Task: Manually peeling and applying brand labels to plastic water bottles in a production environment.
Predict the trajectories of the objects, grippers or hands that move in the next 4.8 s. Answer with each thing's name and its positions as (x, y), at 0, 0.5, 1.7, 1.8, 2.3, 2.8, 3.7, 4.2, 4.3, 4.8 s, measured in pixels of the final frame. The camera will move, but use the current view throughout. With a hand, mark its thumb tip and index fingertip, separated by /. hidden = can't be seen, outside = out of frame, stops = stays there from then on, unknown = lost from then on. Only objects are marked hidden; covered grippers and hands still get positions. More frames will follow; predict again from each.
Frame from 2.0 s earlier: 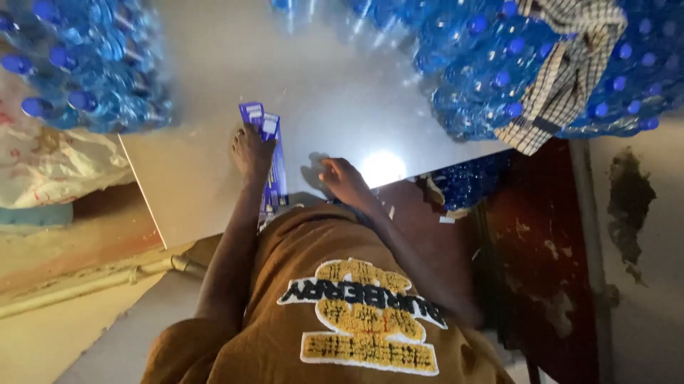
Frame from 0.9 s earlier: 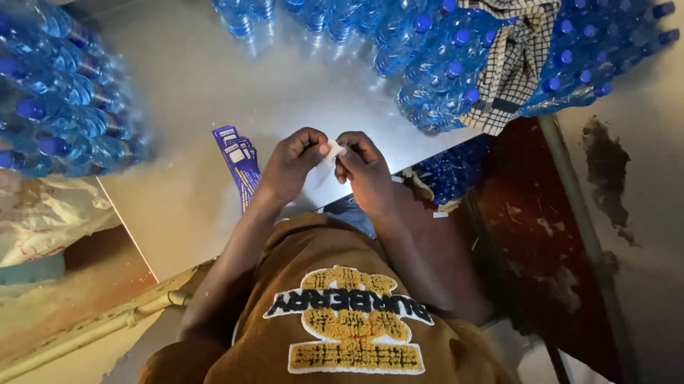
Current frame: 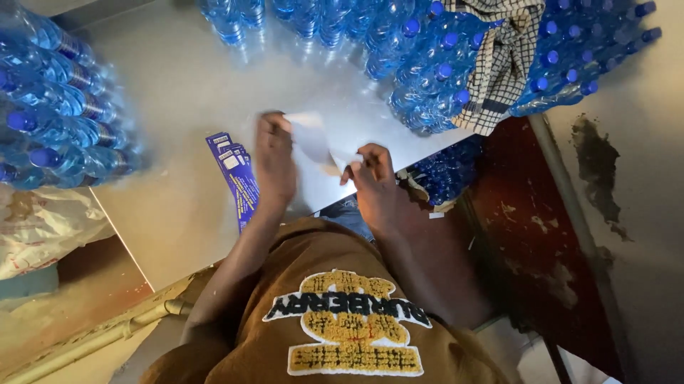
clear blue water bottle: hidden hidden hidden hidden (353, 113) (317, 139) (303, 140) stops
purple brand label: (318, 147) (337, 137) (605, 155) (538, 145) (421, 140) (308, 115) (293, 169) stops
white label backing strip: (308, 130) hidden (413, 189) (413, 189) hidden hidden hidden hidden hidden hidden
left hand: (273, 125)/(282, 130) (326, 121)/(325, 115) (352, 165)/(354, 172) (373, 110)/(365, 87) (369, 120)/(347, 108) (312, 148)/(320, 137) (285, 155)/(281, 158) stops
right hand: (356, 164)/(360, 151) (358, 161)/(355, 141) (596, 229)/(588, 221) (531, 194)/(525, 190) (433, 157)/(442, 160) (347, 136)/(351, 130) (331, 167)/(332, 174) (329, 166)/(331, 175) stops

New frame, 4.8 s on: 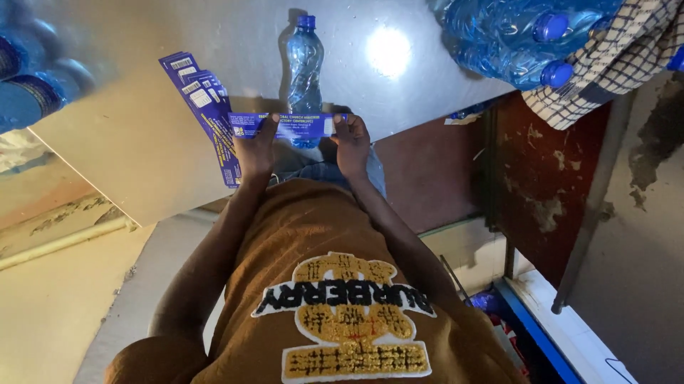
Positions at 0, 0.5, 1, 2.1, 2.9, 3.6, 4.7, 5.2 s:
clear blue water bottle: (305, 81) (298, 82) (283, 81) (297, 91) (348, 151) (316, 124) (9, 148) (19, 145)
purple brand label: (286, 126) (279, 124) (269, 124) (262, 171) (301, 234) (268, 187) hidden hidden
purple brand label: hidden hidden hidden hidden hidden hidden (224, 141) (235, 131)
left hand: (277, 113)/(272, 119) (262, 109)/(264, 116) (253, 104)/(267, 110) (265, 161)/(258, 145) (290, 228)/(273, 206) (249, 165)/(249, 155) (42, 147)/outside (200, 136)/(186, 128)
right hand: (336, 114)/(336, 125) (322, 109)/(319, 112) (312, 93)/(288, 89) (354, 38)/(255, 36) (429, 121)/(342, 117) (392, 111)/(303, 93) (229, 124)/(222, 94) (226, 108)/(203, 82)

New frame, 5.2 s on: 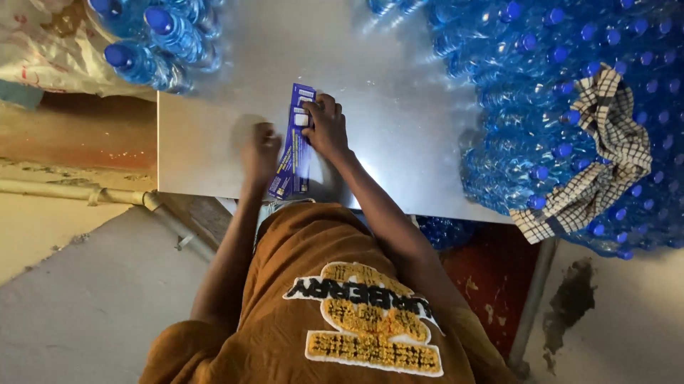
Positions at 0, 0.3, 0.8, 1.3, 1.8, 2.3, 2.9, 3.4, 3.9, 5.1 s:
purple brand label: (301, 147) (301, 148) (308, 146) (351, 145) (440, 161) (534, 239) (444, 175) (431, 70) (443, 166) (377, 132)
left hand: (279, 135)/(270, 125) (301, 126)/(296, 116) (315, 125)/(314, 123) (358, 121)/(351, 114) (418, 139)/(403, 144) (417, 210)/(424, 197) (458, 183)/(459, 184) (408, 72)/(410, 71) (433, 158)/(439, 129) (374, 140)/(373, 130)
right hand: (303, 130)/(304, 105) (311, 115)/(310, 109) (312, 119)/(317, 108) (362, 135)/(358, 139) (438, 164)/(455, 161) (538, 255)/(542, 250) (471, 203)/(472, 199) (401, 247)/(411, 238) (452, 194)/(461, 192) (406, 154)/(403, 157)

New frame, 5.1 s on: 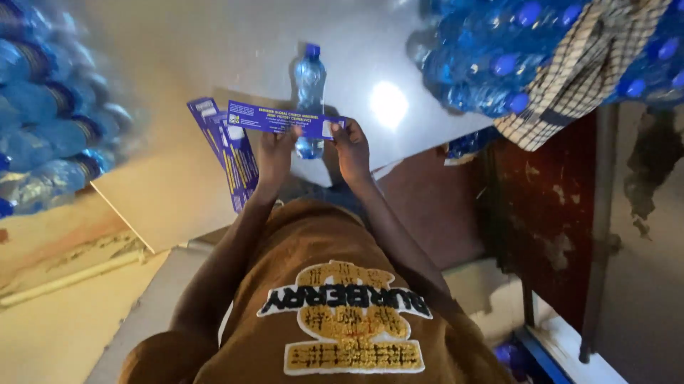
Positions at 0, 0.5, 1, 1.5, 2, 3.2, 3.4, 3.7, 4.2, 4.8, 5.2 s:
clear blue water bottle: (310, 99) (310, 99) (310, 99) (310, 99) (298, 98) (275, 108) (277, 94) (278, 101) (318, 150) (267, 177) (158, 196)
purple brand label: (284, 119) (283, 139) (283, 136) (282, 135) (276, 138) (259, 138) (257, 130) (241, 144) (295, 203) (254, 221) hidden
left hand: (281, 135)/(279, 120) (287, 132)/(275, 134) (288, 129)/(276, 137) (289, 125)/(275, 135) (279, 126)/(275, 130) (256, 124)/(259, 127) (264, 121)/(238, 122) (253, 140)/(234, 127) (287, 186)/(268, 167) (238, 184)/(233, 168) (192, 187)/(153, 180)
right hand: (333, 123)/(334, 125) (331, 129)/(337, 138) (333, 126)/(334, 138) (332, 125)/(333, 137) (321, 128)/(322, 135) (283, 136)/(284, 125) (252, 78)/(269, 77) (300, 62)/(253, 70) (387, 98)/(297, 102) (315, 168)/(246, 120) (183, 236)/(149, 185)

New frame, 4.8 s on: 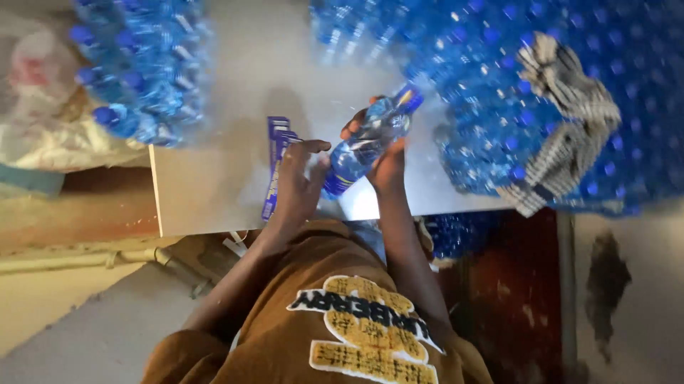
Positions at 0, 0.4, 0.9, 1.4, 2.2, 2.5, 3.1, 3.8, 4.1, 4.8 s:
clear blue water bottle: (369, 142) (237, 162) (174, 129) (167, 134) (164, 128) stops
purple brand label: hidden (279, 171) (279, 171) (282, 171) (283, 167) (304, 155) (342, 133) (391, 144) (578, 172) (439, 174)
white label backing strip: hidden hidden hidden hidden hidden hidden hidden (366, 141) (386, 186) hidden
left hand: (328, 155)/(329, 143) (258, 169)/(232, 151) (198, 136)/(156, 132) (184, 144)/(146, 139) (280, 150)/(280, 147) (318, 134)/(321, 132) (347, 131)/(336, 132) (365, 127)/(360, 135) (372, 214)/(367, 213) (417, 177)/(418, 176)
right hand: (408, 142)/(368, 103) (257, 189)/(258, 136) (283, 184)/(286, 156) (292, 186)/(297, 167) (303, 155)/(302, 154) (337, 137)/(331, 133) (346, 134)/(345, 142) (393, 153)/(397, 158) (605, 201)/(607, 206) (437, 180)/(435, 177)

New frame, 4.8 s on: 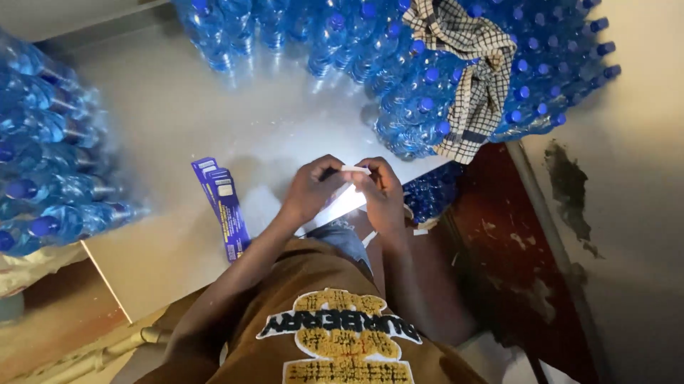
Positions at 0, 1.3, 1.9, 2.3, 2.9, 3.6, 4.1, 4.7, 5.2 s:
clear blue water bottle: hidden (329, 45) (306, 147) (305, 146) (305, 146) (305, 146) (305, 146) (288, 147) (290, 152)
purple brand label: (351, 173) (386, 173) (295, 135) (292, 175) (296, 162) (295, 166) (293, 168) (275, 170) (275, 171)
left hand: (343, 176)/(344, 174) (343, 63)/(321, 31) (311, 154)/(297, 154) (294, 168)/(287, 163) (303, 150)/(292, 148) (299, 157)/(289, 162) (295, 157)/(288, 160) (273, 162)/(274, 170) (276, 161)/(261, 162)
right hand: (359, 173)/(359, 169) (404, 186)/(403, 189) (333, 142)/(333, 146) (328, 176)/(330, 185) (330, 163)/(331, 172) (330, 163)/(330, 175) (325, 164)/(325, 174) (307, 153)/(298, 164) (287, 139)/(289, 144)

